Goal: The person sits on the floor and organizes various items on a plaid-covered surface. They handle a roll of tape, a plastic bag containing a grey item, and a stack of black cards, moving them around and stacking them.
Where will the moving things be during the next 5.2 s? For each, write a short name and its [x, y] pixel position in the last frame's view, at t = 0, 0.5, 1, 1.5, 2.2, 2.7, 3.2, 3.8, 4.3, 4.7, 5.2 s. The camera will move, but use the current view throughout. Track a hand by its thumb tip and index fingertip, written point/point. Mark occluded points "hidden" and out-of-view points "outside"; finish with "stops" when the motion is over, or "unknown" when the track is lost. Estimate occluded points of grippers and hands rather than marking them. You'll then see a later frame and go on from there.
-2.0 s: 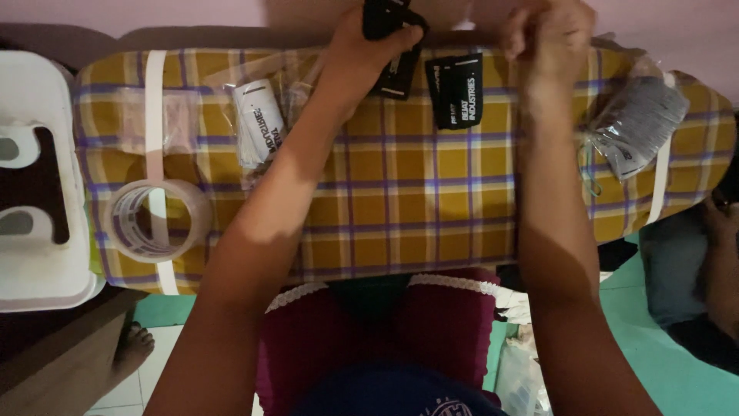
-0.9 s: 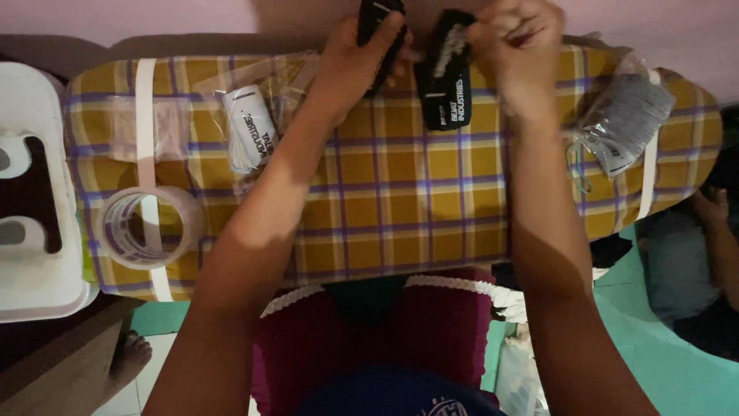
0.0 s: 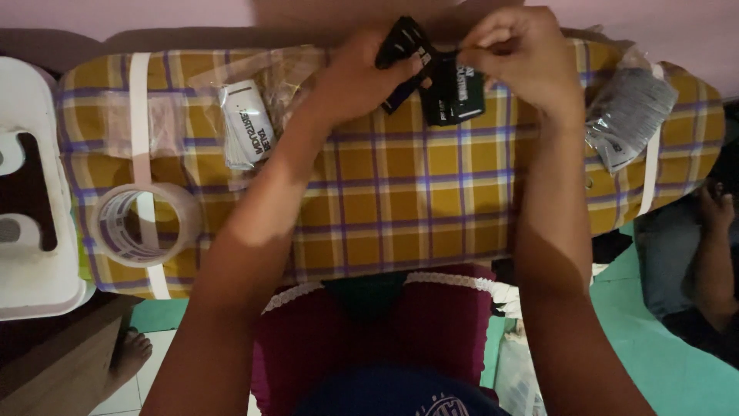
stack of black labels: [403, 60] [411, 69] [410, 69] [407, 66] [410, 65] [386, 20] [364, 26] [356, 37] [373, 57] [378, 54] [379, 53]
small pile of black labels: [450, 95] [450, 95] [450, 95] [450, 93] [454, 90] [456, 90] [455, 84] [449, 84] [447, 85] [439, 83] [439, 84]
left hand: [420, 57]/[418, 64] [429, 74]/[440, 52] [426, 72]/[431, 65] [426, 68]/[429, 41] [427, 64]/[418, 74] [385, 3]/[400, 14] [367, 1]/[379, 3] outside/[368, 6] [397, 48]/[405, 59] [402, 42]/[418, 54] [404, 41]/[411, 60]
right hand: [459, 52]/[465, 53] [446, 67]/[450, 58] [452, 74]/[450, 59] [462, 57]/[475, 43] [473, 73]/[477, 54] [467, 75]/[475, 48] [464, 76]/[472, 50] [460, 54]/[475, 40] [480, 70]/[491, 47] [459, 66]/[465, 56] [447, 58]/[460, 56]

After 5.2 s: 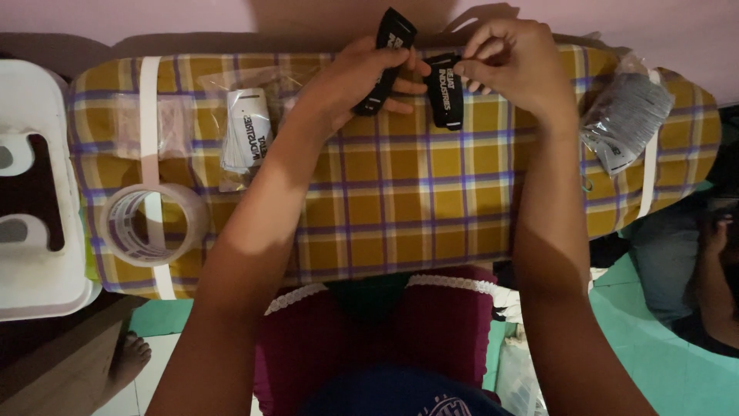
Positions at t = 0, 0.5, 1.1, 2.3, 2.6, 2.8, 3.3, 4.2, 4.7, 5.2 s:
stack of black labels: [386, 61] [386, 63] [385, 62] [371, 49] [370, 47] [368, 43] [386, 48] [394, 46] [393, 41] [379, 44]
small pile of black labels: [446, 91] [441, 92] [442, 92] [441, 84] [437, 77] [436, 89] [445, 104] stops
black label with white text: hidden hidden hidden hidden hidden hidden hidden [439, 48] [446, 41] [480, 84]
left hand: [410, 50]/[417, 68] [410, 52]/[417, 74] [410, 50]/[420, 67] [390, 25]/[399, 38] [389, 19]/[397, 37] [388, 17]/[395, 37] [400, 26]/[417, 35] [433, 62]/[426, 55] [430, 57]/[416, 58] [411, 30]/[413, 38]
right hand: [452, 66]/[464, 64] [450, 77]/[461, 62] [448, 144]/[433, 53] [429, 114]/[463, 19] [419, 89]/[447, 20] [415, 86]/[426, 52] [415, 64]/[439, 37] [455, 20]/[461, 29] [444, 29]/outside [478, 44]/[481, 38]

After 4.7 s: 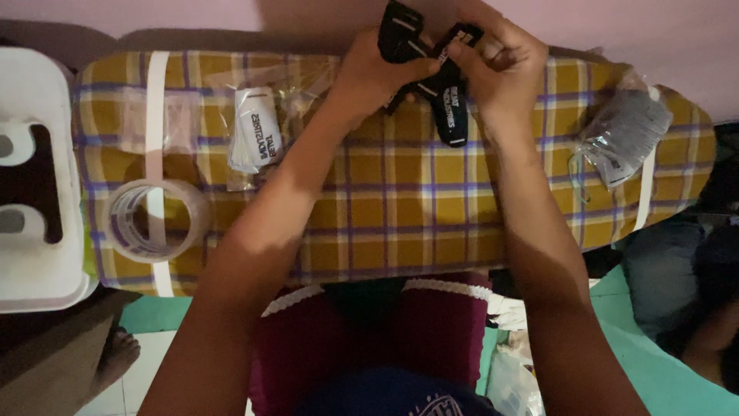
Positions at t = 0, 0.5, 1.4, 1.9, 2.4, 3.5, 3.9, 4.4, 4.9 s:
stack of black labels: [402, 49] [388, 50] [392, 55] [409, 67] [406, 62] [409, 47] [386, 26] [392, 31] [422, 65]
black label with white text: [454, 51] [486, 94] [460, 111] [460, 109] [461, 108] [456, 81] [445, 46] [468, 97] [463, 105]
left hand: [438, 65]/[424, 66] [420, 38]/[421, 46] [401, 39]/[423, 54] [419, 53]/[435, 71] [419, 50]/[433, 59] [446, 76]/[437, 72] [421, 44]/[406, 56] [426, 45]/[420, 63] [438, 75]/[426, 91]
right hand: [452, 39]/[463, 9] [485, 55]/[488, 49] [483, 87]/[487, 83] [452, 79]/[455, 79] [452, 71]/[463, 68] [478, 56]/[475, 30] [459, 81]/[461, 41] [466, 69]/[463, 63] [456, 100]/[465, 82]

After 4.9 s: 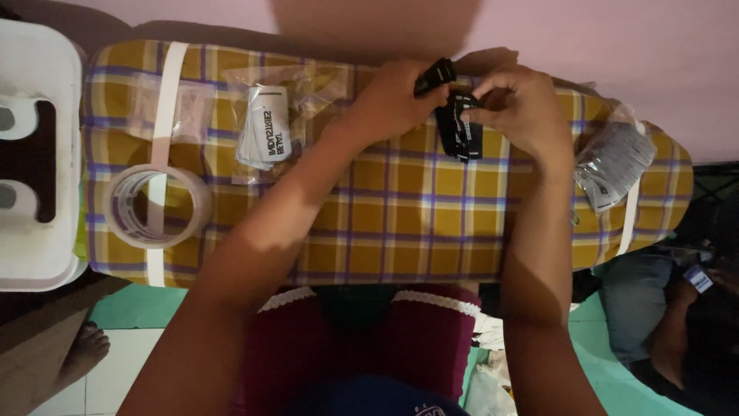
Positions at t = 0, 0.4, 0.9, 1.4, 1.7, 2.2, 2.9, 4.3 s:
stack of black labels: [433, 79] [433, 75] [430, 73] [429, 72] [434, 80] [417, 55] [408, 44] [414, 46]
small pile of black labels: [458, 126] [456, 125] [462, 126] [464, 127] [476, 122] stops
black label with white text: [468, 120] [500, 110] [492, 114] [495, 108] [480, 100] [458, 65] [457, 68] [519, 127]
left hand: [448, 89]/[435, 103] [446, 90]/[440, 100] [447, 86]/[443, 96] [453, 87]/[444, 103] [462, 105]/[448, 112] [448, 70]/[434, 85] [442, 50]/[427, 75] [446, 60]/[432, 71]
right hand: [461, 115]/[471, 99] [497, 94]/[504, 75] [493, 102]/[490, 81] [497, 90]/[502, 76] [482, 80]/[492, 74] [485, 70]/[495, 60] [469, 59]/[476, 41] [520, 101]/[526, 71]

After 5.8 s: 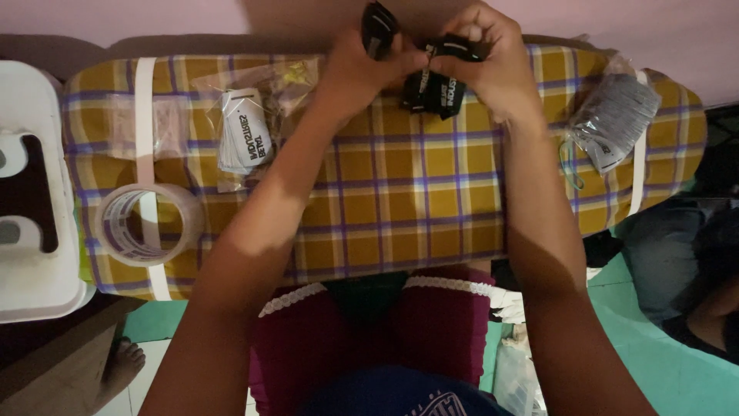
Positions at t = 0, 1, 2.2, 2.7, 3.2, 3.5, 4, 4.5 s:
small pile of black labels: [440, 92] [440, 92] [429, 96] [426, 95] [445, 92] [447, 107] [425, 111] [411, 36]
black label with white text: [457, 49] [448, 36] hidden hidden hidden hidden hidden hidden
left hand: [421, 54]/[398, 60] [397, 44]/[394, 41] [387, 25]/[402, 23] [380, 19]/[394, 13] [380, 21]/[396, 18] [380, 20]/[397, 17] [384, 23]/[399, 25] [403, 31]/[390, 34]
right hand: [427, 57]/[447, 41] [435, 36]/[440, 19] [455, 75]/[438, 40] [446, 120]/[415, 76] [449, 115]/[436, 79] [451, 122]/[443, 98] [424, 101]/[422, 94] [432, 27]/[440, 29]

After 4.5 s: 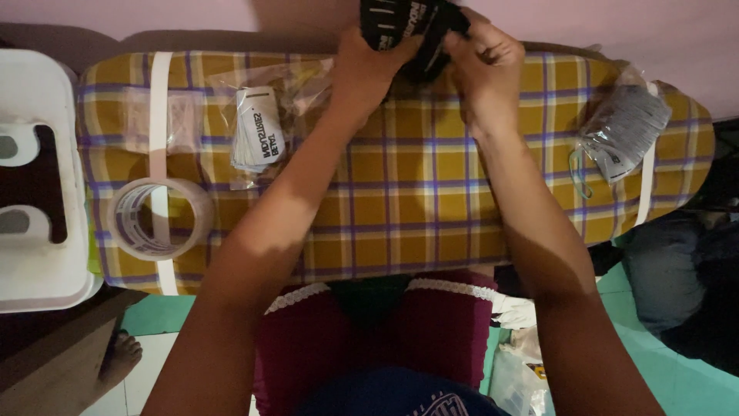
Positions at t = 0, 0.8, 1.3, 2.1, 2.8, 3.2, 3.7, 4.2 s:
stack of black labels: [390, 30] [392, 37] [369, 39] [373, 41] [413, 42] [421, 47] [390, 31] [390, 33]
small pile of black labels: [439, 42] [434, 43] [494, 43] [442, 92] [453, 33] hidden hidden hidden
black label with white text: hidden hidden hidden hidden hidden [438, 53] [485, 74] [456, 103]
left hand: [421, 35]/[407, 37] [422, 33]/[412, 47] [400, 13]/[390, 37] [376, 18]/[401, 10] [444, 57]/[428, 56] [433, 48]/[422, 62] [401, 18]/[412, 25] [407, 19]/[418, 22]
right hand: [449, 32]/[458, 34] [445, 37]/[446, 24] [489, 24]/outside [436, 69]/[432, 59] [457, 31]/[474, 23] [449, 31]/[459, 28] [480, 40]/[488, 33] [457, 98]/[450, 80]

